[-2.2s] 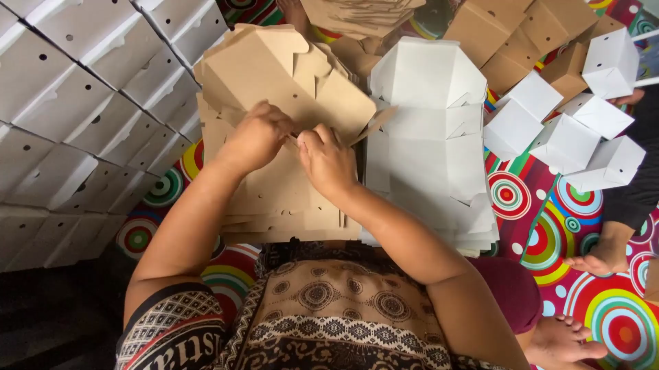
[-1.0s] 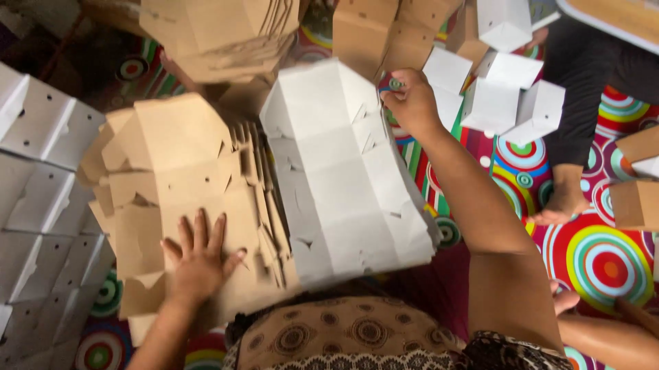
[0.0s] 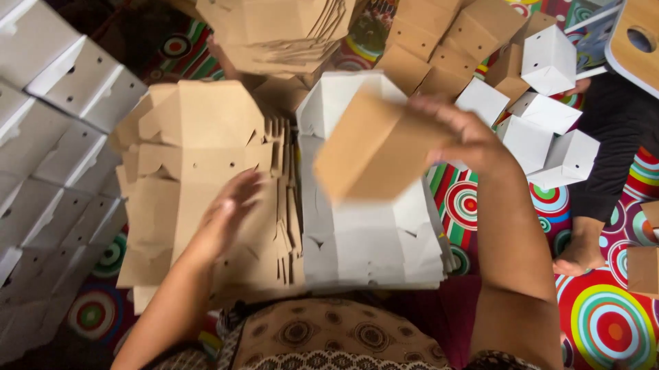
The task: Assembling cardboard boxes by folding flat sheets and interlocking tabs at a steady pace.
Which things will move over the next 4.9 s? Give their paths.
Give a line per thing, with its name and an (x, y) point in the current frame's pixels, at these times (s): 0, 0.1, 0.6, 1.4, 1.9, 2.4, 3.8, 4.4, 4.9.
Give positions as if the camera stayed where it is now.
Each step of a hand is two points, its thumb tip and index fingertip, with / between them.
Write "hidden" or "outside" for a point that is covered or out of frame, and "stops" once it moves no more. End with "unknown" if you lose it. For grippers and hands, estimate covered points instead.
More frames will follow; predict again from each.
brown cardboard box: (379, 147) (359, 230) (314, 228) (297, 182) (299, 192) (258, 143) (207, 171) (205, 183) (205, 183)
brown cardboard box: hidden hidden hidden hidden hidden hidden (457, 57) (457, 57) (441, 55)
left hand: (230, 199)/(253, 166) (265, 218)/(317, 179) (297, 253)/(264, 167) (232, 213)/(260, 183) (253, 239)/(274, 202) (320, 245)/(236, 243) (122, 166)/(134, 147) (262, 239)/(247, 195) (264, 243)/(248, 198)
right hand: (430, 154)/(414, 104) (397, 232)/(363, 182) (331, 260)/(341, 184) (330, 232)/(338, 234) (327, 252)/(336, 252) (282, 210)/(281, 190) (210, 305)/(186, 298) (429, 61)/(422, 57) (411, 60)/(422, 56)

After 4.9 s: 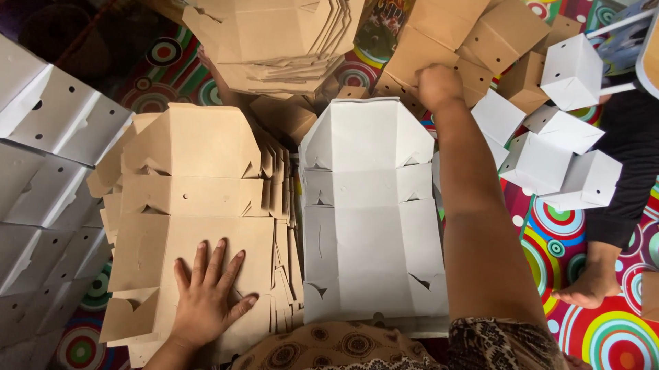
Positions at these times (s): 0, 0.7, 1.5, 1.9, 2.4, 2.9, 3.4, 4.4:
brown cardboard box: (445, 80) (307, 212) (311, 235) (310, 241) (247, 227) (269, 216) (270, 229) (217, 225)
left hand: (257, 300)/(239, 251) (252, 260)/(290, 222) (252, 272)/(296, 257) (256, 275)/(297, 260) (264, 287)/(276, 248) (275, 269)/(281, 250) (247, 238)/(244, 245) (261, 306)/(263, 254)
right hand: (414, 89)/(425, 85) (377, 238)/(363, 234) (365, 252)/(368, 253) (339, 302)/(340, 297) (299, 329)/(301, 284) (291, 259)/(288, 263) (342, 239)/(350, 240) (410, 197)/(412, 186)

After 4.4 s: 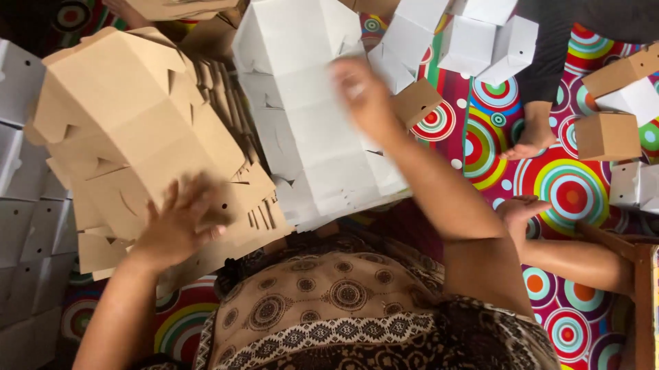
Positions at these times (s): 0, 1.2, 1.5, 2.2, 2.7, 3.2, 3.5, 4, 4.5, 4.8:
brown cardboard box: (154, 149) (119, 183) stops
brown cardboard box: (416, 103) (396, 85) (307, 148) (272, 119) (269, 122) (266, 120) (251, 124) (277, 89) (289, 89) (296, 86)
left hand: (227, 226)/(219, 184) (310, 222)/(242, 116) (281, 185)/(279, 144) (224, 166)/(234, 143) (227, 168)/(239, 143) (231, 182)/(227, 152) (296, 178)/(192, 149) (269, 155)/(219, 124) (273, 150)/(272, 147) (233, 112)/(227, 111)
right hand: (339, 85)/(334, 67) (433, 112)/(427, 106) (368, 145)/(363, 145) (363, 132)/(367, 117) (321, 184)/(322, 167) (298, 217)/(323, 218) (282, 199)/(287, 123) (316, 168)/(308, 170) (315, 151)/(321, 149) (412, 128)/(433, 124)

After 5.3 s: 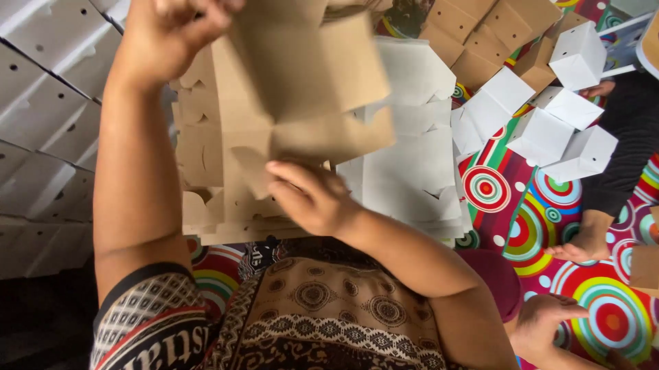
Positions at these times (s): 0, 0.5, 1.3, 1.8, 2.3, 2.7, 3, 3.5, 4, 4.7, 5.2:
brown cardboard box: (304, 87) (250, 103) (240, 127) stops
white cardboard box: (464, 132) (464, 132) (504, 103) (413, 137) (394, 135) (394, 158) (387, 153) (388, 156) (373, 133) (383, 138) (385, 144)
left hand: (227, 20)/(224, 22) (242, 108)/(235, 78) (304, 158)/(295, 117) (383, 165)/(389, 123) (391, 195)/(350, 123) (381, 189)/(394, 155) (379, 192)/(410, 170) (379, 229)/(348, 126) (340, 184)/(364, 154) (338, 177)/(370, 151) (341, 187)/(372, 162)
right hand: (274, 179)/(273, 172) (235, 224)/(221, 213) (506, 124)/(532, 127) (463, 164)/(416, 167) (409, 192)/(454, 146) (420, 167)/(448, 142) (398, 170)/(415, 164) (413, 177)/(386, 180) (447, 165)/(443, 140) (445, 149)/(436, 157) (455, 148)/(447, 158)

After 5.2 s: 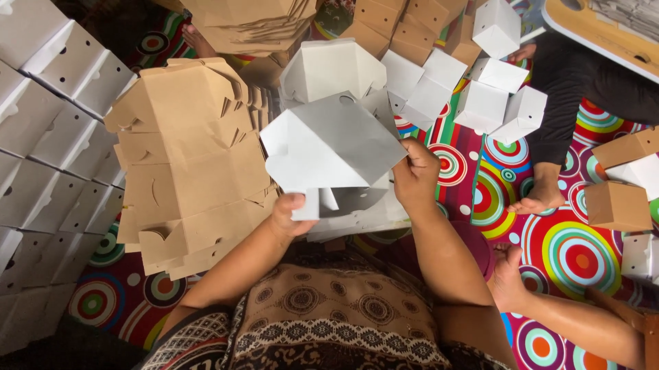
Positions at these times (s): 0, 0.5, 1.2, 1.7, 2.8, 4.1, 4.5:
white cardboard box: (329, 154) (319, 185) (327, 185) (328, 167) (334, 150) (326, 125) (355, 141)
left hand: (301, 203)/(327, 173) (310, 209)/(332, 180) (291, 201)/(314, 172) (289, 182)/(319, 162) (296, 179)/(335, 176) (369, 184)/(381, 153) (320, 152)/(346, 136)
right hand: (392, 145)/(387, 156) (354, 191)/(352, 171) (389, 187)/(374, 162) (375, 168)/(383, 139) (379, 140)/(384, 141) (382, 153)/(391, 135) (349, 182)/(351, 173)

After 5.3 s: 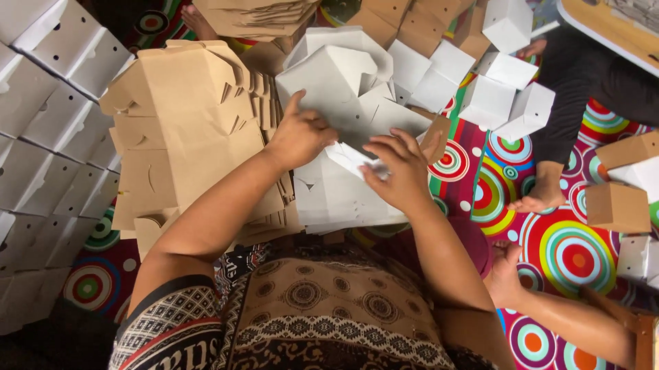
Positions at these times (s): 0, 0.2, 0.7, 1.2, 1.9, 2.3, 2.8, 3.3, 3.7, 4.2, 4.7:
white cardboard box: (350, 108) (356, 106) (361, 101) (356, 115) (370, 99) stops
brown cardboard box: (435, 136) (435, 136) (435, 136) (435, 136) (444, 122) (448, 119) (510, 105) (380, 172) (363, 142) (364, 130) (362, 132)
left hand: (334, 139)/(330, 138) (343, 137)/(342, 140) (324, 113)/(319, 115) (299, 80)/(308, 77) (352, 222)/(368, 180) (339, 214)/(376, 179) (377, 173)/(370, 121) (325, 182)/(349, 175) (355, 200)/(325, 123) (308, 159)/(325, 142) (305, 150)/(321, 145)
right hand: (362, 165)/(364, 149) (359, 149)/(361, 151) (397, 153)/(406, 158) (323, 207)/(321, 195) (440, 117)/(457, 109) (422, 119)/(450, 105) (474, 131)/(521, 108) (400, 217)/(430, 191) (405, 173)/(412, 149) (373, 181)/(382, 163) (367, 172)/(373, 175)

